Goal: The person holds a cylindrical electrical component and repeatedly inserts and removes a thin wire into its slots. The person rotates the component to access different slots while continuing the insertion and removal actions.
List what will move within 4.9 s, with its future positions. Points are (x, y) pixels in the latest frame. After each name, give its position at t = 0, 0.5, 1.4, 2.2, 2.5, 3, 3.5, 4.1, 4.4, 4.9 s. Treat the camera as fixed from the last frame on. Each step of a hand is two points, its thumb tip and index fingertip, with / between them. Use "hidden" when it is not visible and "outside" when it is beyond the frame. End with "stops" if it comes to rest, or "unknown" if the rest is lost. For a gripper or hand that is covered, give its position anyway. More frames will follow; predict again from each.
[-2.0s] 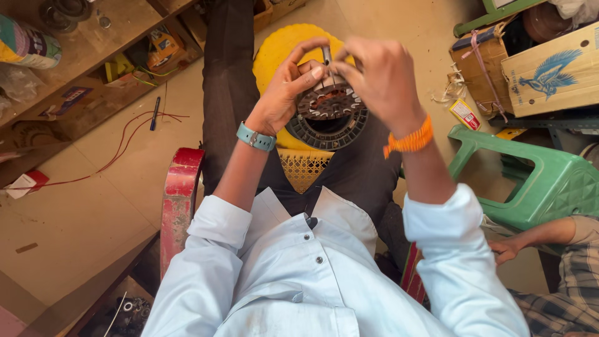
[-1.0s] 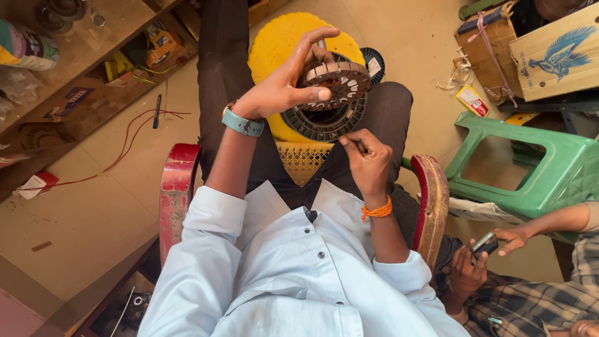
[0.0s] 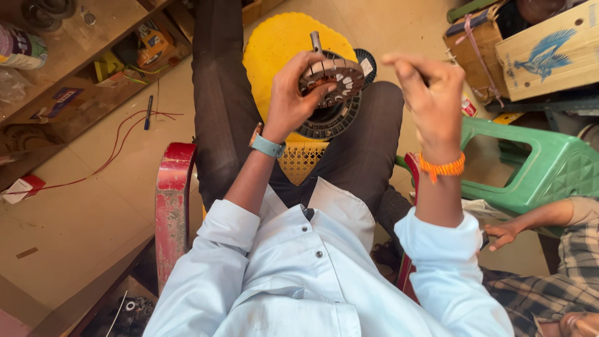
round slotted motor stator with shaft: (332, 81) (326, 64) (321, 74) (322, 68) (327, 62) (327, 60) (323, 65) (315, 63) (319, 59) (324, 58)
thin copper wire: (376, 62) (320, 4) (329, 83) (353, 87) (353, 127) (343, 11) (313, 33) (327, 43) (319, 78) (380, 59)
left hand: (336, 84)/(325, 57) (331, 71)/(310, 52) (320, 42)/(323, 36) (325, 76)/(312, 48) (333, 68)/(317, 42) (325, 65)/(310, 34) (328, 63)/(285, 21) (317, 59)/(319, 38) (320, 55)/(326, 31) (324, 64)/(310, 35)
right hand: (398, 63)/(388, 64) outside (335, 95)/(329, 94) (370, 94)/(365, 91) (363, 128)/(360, 129) (354, 1)/(354, 1) (301, 18)/(303, 13) (333, 40)/(339, 38) (326, 83)/(327, 83) (389, 56)/(392, 58)

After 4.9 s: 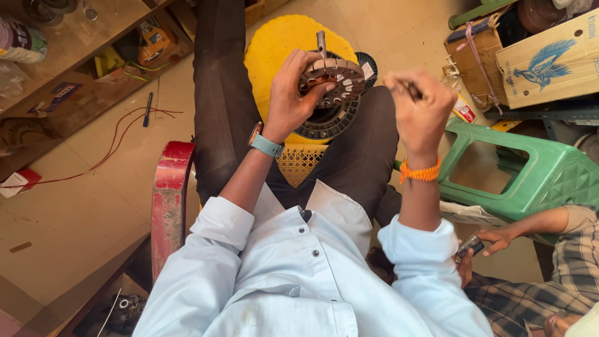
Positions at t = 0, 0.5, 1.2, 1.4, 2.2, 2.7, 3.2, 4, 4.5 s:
thin copper wire: (382, 81) (355, 41) (328, 53) (332, 69) (374, 71) (348, 41) (352, 45) (353, 33) (368, 34)
left hand: (333, 86)/(321, 62) (336, 86)/(322, 64) (319, 56)/(324, 24) (320, 55)/(332, 45) (334, 85)/(322, 58) stops
right hand: (390, 80)/(393, 81) (365, 38)/(369, 39) (329, 39)/(334, 32) (342, 65)/(348, 63) (387, 72)/(389, 76) (356, 34)/(362, 36) (359, 40)/(364, 40) (364, 28)/(370, 25) (380, 29)/(387, 28)

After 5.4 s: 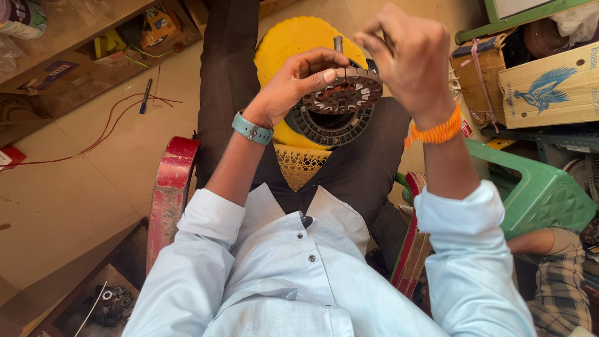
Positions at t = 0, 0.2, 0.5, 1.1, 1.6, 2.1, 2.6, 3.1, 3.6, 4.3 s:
thin copper wire: (354, 43) (352, 76) (352, 55) (340, 130) (386, 83) (353, 46) (347, 71) (348, 106) (373, 127) (364, 42)
left hand: (334, 76)/(346, 65) (338, 76)/(349, 68) (335, 75)/(349, 66) (344, 90)/(347, 73) (349, 93)/(337, 67) (355, 92)/(337, 66) (336, 65)/(346, 57) (336, 68)/(348, 59) (346, 95)/(343, 67) (346, 93)/(344, 63)
right hand: (362, 36)/(374, 39) (362, 69)/(373, 69) (362, 47)/(369, 49) (342, 133)/(345, 136) (400, 83)/(403, 86) (362, 39)/(362, 36) (353, 62)/(364, 63) (349, 105)/(353, 111) (379, 126)/(379, 129) (375, 38)/(377, 37)

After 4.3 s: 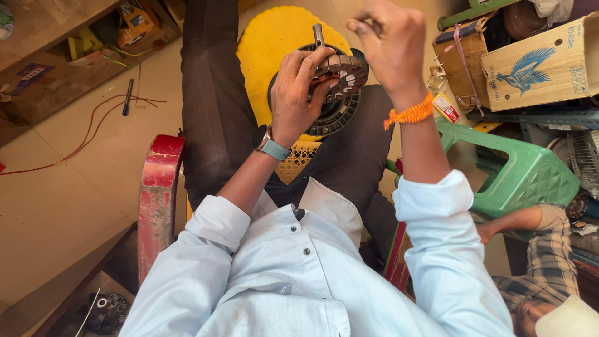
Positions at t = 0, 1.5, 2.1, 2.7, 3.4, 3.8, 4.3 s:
round slotted motor stator with shaft: (337, 76) (328, 80) (336, 76) (337, 75) (325, 78) (333, 77) (333, 73)
thin copper wire: (346, 28) (328, 91) (368, 67) (326, 29) (338, 70) (337, 116) (362, 44)
left hand: (332, 81)/(328, 49) (323, 54)/(329, 62) (340, 77)/(330, 48) (334, 80)/(331, 50) (328, 78)/(327, 21) (341, 88)/(331, 36) (332, 79)/(321, 54)
right hand: (357, 23)/(359, 21) (333, 97)/(334, 98) (380, 67)/(383, 70) (327, 18)/(331, 16) (344, 66)/(350, 64) (339, 115)/(340, 117) (369, 38)/(374, 42)

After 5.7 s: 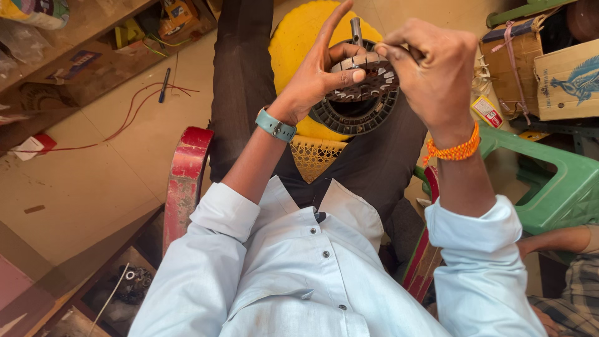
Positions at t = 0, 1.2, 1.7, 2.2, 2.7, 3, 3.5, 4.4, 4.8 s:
round slotted motor stator with shaft: (360, 78) (369, 75) (372, 74) (375, 72) (375, 70) (370, 72) (359, 74) (374, 72) (373, 68)
thin copper wire: (373, 51) (369, 102) (419, 81) (392, 39) (370, 28) (356, 30) (368, 60) (371, 100) (410, 63)
left hand: (364, 81)/(347, 4) (368, 78)/(375, 52) (369, 78)/(361, 54) (374, 75)/(363, 51) (376, 75)/(361, 48) (365, 66)/outside (365, 66)/(372, 49) (377, 88)/(365, 55) (372, 73)/(360, 49)
right hand: (389, 43)/(388, 45) (372, 105)/(376, 107) (428, 80)/(433, 84) (409, 36)/(410, 33) (381, 19)/(381, 16) (359, 19)/(361, 11) (380, 58)/(376, 57) (373, 102)/(377, 105) (421, 63)/(425, 61)

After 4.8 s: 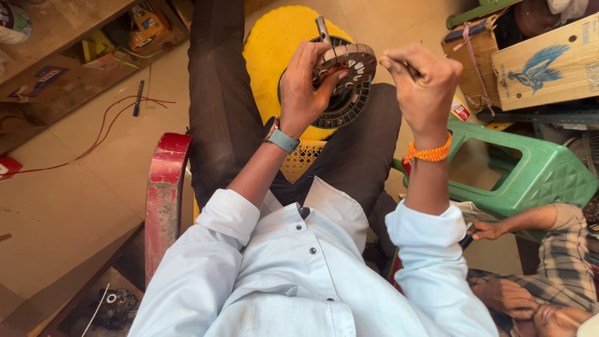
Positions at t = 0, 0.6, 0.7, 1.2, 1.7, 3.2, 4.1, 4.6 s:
thin copper wire: (377, 61) (376, 42) (374, 40) (335, 36) (347, 35) outside (354, 74) (390, 86)
left hand: (343, 72)/(330, 50) (348, 71)/(332, 50) (348, 71)/(332, 50) (342, 67)/(311, 21) (335, 70)/(310, 4) (344, 70)/(331, 51) (333, 60)/(324, 17) (346, 69)/(334, 46)
right hand: (387, 59)/(391, 58) (386, 34)/(389, 35) (385, 31)/(388, 32) (336, 28)/(339, 17) (357, 30)/(358, 27) outside (361, 72)/(364, 72) (398, 82)/(401, 88)

